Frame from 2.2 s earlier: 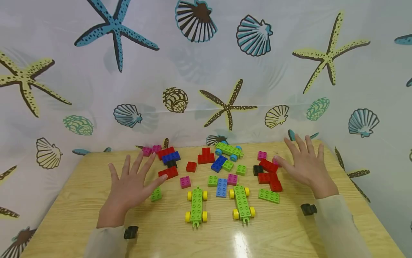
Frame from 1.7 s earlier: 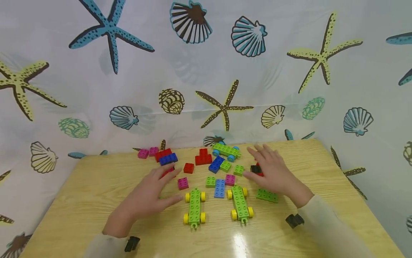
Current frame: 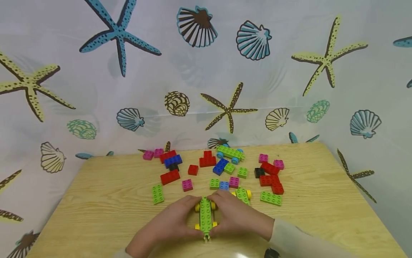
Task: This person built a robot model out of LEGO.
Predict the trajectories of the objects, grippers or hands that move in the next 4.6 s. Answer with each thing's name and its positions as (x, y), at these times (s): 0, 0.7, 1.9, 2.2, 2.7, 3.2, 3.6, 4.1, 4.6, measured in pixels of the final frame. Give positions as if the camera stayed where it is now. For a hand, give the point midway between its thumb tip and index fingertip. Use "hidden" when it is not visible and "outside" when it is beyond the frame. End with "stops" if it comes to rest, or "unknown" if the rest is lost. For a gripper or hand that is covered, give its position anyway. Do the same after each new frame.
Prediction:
green LEGO car base with yellow wheels: (205, 216) (216, 212) (215, 213) (216, 212) (216, 213) (216, 213) (216, 213) (216, 213) hidden
left hand: (195, 207) (203, 202) stops
right hand: (196, 207) (205, 202) (219, 173) (221, 171) (219, 175) stops

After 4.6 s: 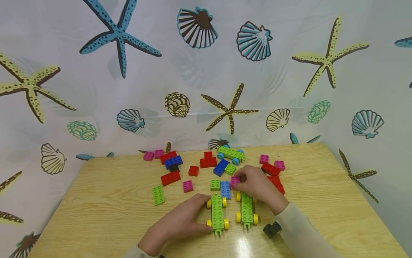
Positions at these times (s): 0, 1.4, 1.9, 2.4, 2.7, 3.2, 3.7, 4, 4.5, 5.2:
pink square LEGO brick: (236, 181) (220, 194) (217, 202) stops
right hand: (219, 177) (206, 189) (204, 195) (204, 197) (203, 197) (203, 197) (203, 197) (203, 197) (204, 196) (232, 187)

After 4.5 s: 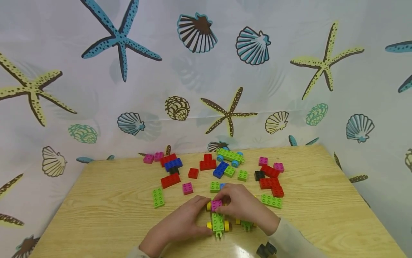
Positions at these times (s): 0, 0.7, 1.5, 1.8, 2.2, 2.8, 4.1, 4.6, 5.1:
right hand: (204, 199) (231, 190) (250, 192) (252, 195) (257, 197) (250, 197) (249, 203) (250, 200) (250, 195)

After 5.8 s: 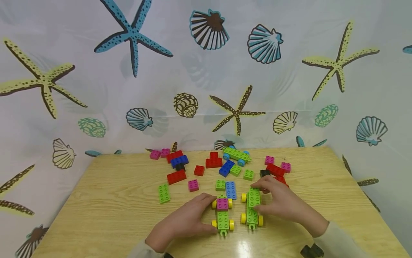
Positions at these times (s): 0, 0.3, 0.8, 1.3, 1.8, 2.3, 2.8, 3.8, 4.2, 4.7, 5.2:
green rectangular LEGO plate: (255, 197) (243, 199) (226, 202) (222, 204) stops
right hand: (236, 192) (226, 192) (212, 194) (207, 196) (207, 195) (207, 195) (208, 195) (207, 195) (205, 194) stops

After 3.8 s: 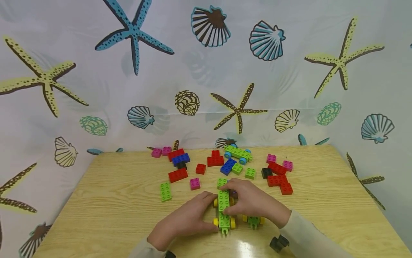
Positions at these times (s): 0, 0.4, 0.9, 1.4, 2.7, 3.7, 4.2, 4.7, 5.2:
right hand: (209, 193) (206, 192) (206, 192) (205, 192) (205, 192) (234, 178) (249, 174) (264, 174) (268, 177)

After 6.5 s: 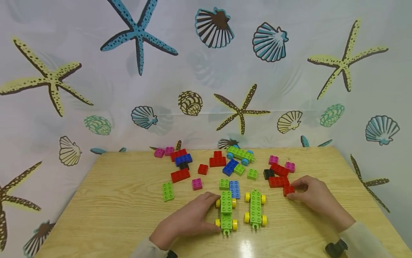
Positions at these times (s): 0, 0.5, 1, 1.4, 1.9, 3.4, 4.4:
red square LEGO brick: (289, 191) (289, 191) (289, 191) (276, 183) (259, 182) (226, 192) (226, 194)
right hand: (270, 184) (270, 184) (270, 184) (258, 178) (242, 177) (212, 186) (212, 187)

